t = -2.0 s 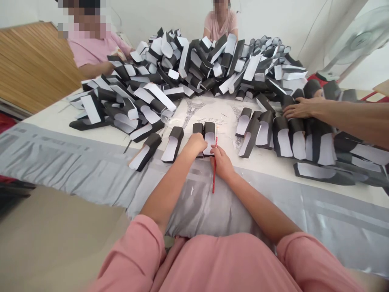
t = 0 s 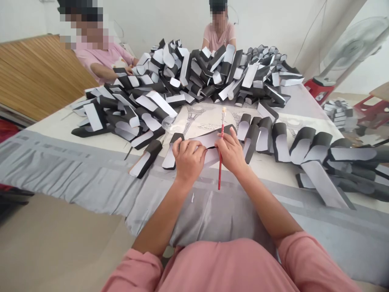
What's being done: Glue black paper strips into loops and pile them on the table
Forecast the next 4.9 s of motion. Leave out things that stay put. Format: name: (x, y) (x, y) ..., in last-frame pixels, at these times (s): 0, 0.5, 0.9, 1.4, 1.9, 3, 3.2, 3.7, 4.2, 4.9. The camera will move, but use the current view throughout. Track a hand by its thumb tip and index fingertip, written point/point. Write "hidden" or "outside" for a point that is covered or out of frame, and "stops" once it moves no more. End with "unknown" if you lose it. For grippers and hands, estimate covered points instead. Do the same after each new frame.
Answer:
red glue brush: (221, 151) (218, 154) (222, 154) (219, 156) (217, 158) (214, 158) (214, 158) (210, 161) (226, 154) (220, 157)
joined pair of black-and-white paper loops: (205, 146) (208, 147) (213, 147) (214, 148) (213, 150) (211, 151) (210, 151) (209, 152) (191, 140) (185, 139)
left hand: (206, 149)/(207, 151) (209, 150)/(208, 149) (208, 157)/(192, 127) (208, 154)/(196, 129) (202, 150)/(203, 153) (204, 151)/(204, 156) (204, 151)/(205, 156) (203, 154)/(206, 156) (199, 137)/(215, 138) (192, 139)/(206, 138)
right hand: (220, 143)/(214, 147) (216, 145)/(209, 150) (216, 143)/(212, 146) (217, 145)/(210, 149) (216, 146)/(211, 150) (216, 148)/(211, 153) (215, 149)/(212, 154) (210, 152)/(205, 155) (217, 144)/(214, 129) (207, 152)/(203, 137)

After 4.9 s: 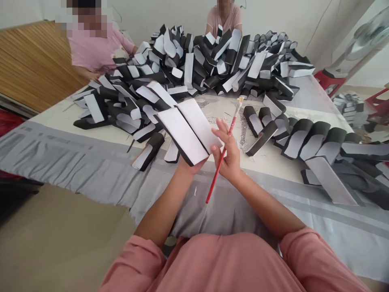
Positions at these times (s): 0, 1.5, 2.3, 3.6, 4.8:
red glue brush: (224, 150) (219, 151) (218, 151) (215, 144) (216, 152)
joined pair of black-and-white paper loops: (188, 131) (182, 129) (183, 129) (209, 143) (210, 152)
left hand: (195, 131)/(210, 131) (189, 135)/(192, 125) (189, 137)/(193, 124) (205, 145)/(207, 149) (200, 149)/(203, 154)
right hand: (211, 145)/(207, 129) (203, 155)/(199, 148) (203, 155)/(200, 148) (214, 143)/(208, 146) (217, 146)/(214, 152)

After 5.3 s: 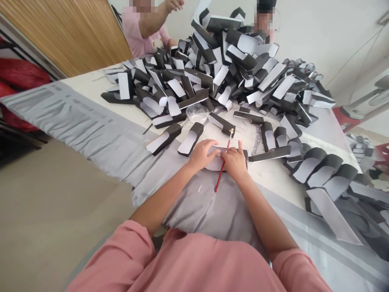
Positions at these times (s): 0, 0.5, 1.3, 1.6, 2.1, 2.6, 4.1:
red glue brush: (224, 161) (223, 161) (223, 161) (223, 162) (222, 162) (219, 163) (281, 128)
joined pair of black-and-white paper loops: (222, 159) (223, 159) (224, 159) (223, 159) (225, 159) (225, 158) (221, 124)
left hand: (217, 148)/(218, 144) (196, 137)/(205, 132) (200, 136)/(208, 133) (216, 151)/(218, 143) (218, 156)/(218, 158) (220, 156)/(221, 159) (224, 121)/(233, 120)
right hand: (226, 155)/(223, 159) (227, 156)/(223, 159) (227, 156)/(222, 159) (225, 155)/(221, 158) (225, 156)/(221, 158) (228, 157)/(222, 154) (284, 109)/(269, 90)

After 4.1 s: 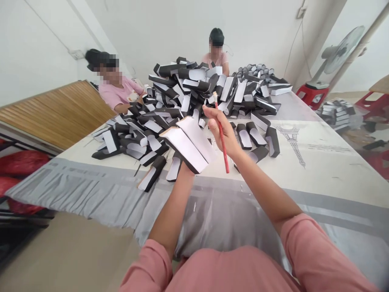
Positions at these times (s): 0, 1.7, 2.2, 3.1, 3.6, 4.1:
red glue brush: (221, 134) (226, 145) (265, 147) (261, 147) (240, 165) (241, 162)
joined pair of black-and-white paper loops: (190, 144) (171, 138) (157, 136) (232, 161) (230, 167) (230, 164)
black-and-white paper loop: (273, 142) (273, 142) (263, 135) (236, 134) stops
left hand: (191, 140)/(199, 137) (170, 140)/(176, 132) (160, 139)/(164, 130) (226, 164)/(229, 164) (229, 167)/(233, 172) (228, 165)/(232, 169)
right hand: (210, 122)/(201, 111) (215, 148)/(217, 137) (260, 140)/(265, 135) (245, 153)/(244, 143) (240, 163)/(233, 167) (239, 160)/(234, 163)

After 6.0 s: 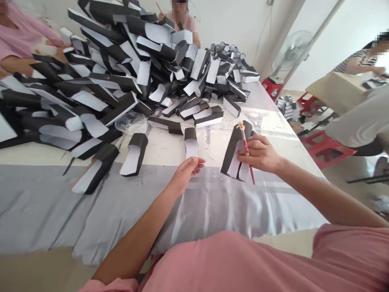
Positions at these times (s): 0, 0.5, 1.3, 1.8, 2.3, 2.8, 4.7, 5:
red glue brush: (247, 153) (240, 163) (231, 174) (237, 165) (157, 156) (158, 163) (153, 154) (155, 155)
joined pair of black-and-white paper loops: (237, 152) (233, 160) (229, 170) (229, 170) (225, 170) (226, 169) (281, 131) (282, 132)
left hand: (198, 157)/(203, 162) (215, 171)/(216, 175) (216, 182)/(218, 183) (222, 188)/(225, 185) (179, 173)/(180, 177) (177, 178)/(177, 181) (173, 166)/(173, 172) (173, 167)/(174, 172)

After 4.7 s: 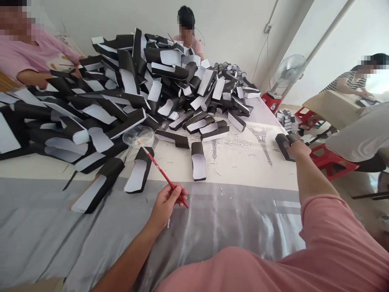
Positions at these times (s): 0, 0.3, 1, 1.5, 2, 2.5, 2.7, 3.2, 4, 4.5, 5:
red glue brush: (162, 173) (164, 174) (218, 135) (214, 148) (220, 145) (193, 136) (187, 123) (205, 125) (173, 148) (209, 125) (226, 134)
black-and-white paper loop: (198, 161) (198, 161) (198, 161) (198, 160) (199, 160) (195, 168) (187, 168) (165, 166) (104, 155) (118, 154) hidden
black-and-white paper loop: (172, 139) (172, 139) (172, 139) (178, 140) (184, 144) (173, 150) stops
black-and-white paper loop: (215, 131) (215, 131) (215, 131) (215, 131) (215, 131) (215, 131) (215, 131) (215, 131) (215, 131) (216, 130) (218, 138)
left hand: (183, 186)/(181, 190) (183, 187)/(182, 191) (189, 169)/(190, 166) (185, 144)/(174, 129) (189, 150)/(184, 138) (191, 185)/(194, 184) (183, 192)/(184, 193) (154, 195)/(158, 188) (117, 182)/(113, 181) (127, 182)/(123, 180) unknown
right hand: (286, 148)/(294, 146) (289, 134)/(299, 135) (204, 149)/(207, 146) (205, 160)/(204, 154) (208, 154)/(210, 151) (188, 149)/(185, 147) (185, 136)/(181, 136) (194, 136)/(192, 136) (175, 158)/(172, 159) (199, 139)/(198, 136) (213, 146)/(218, 145)

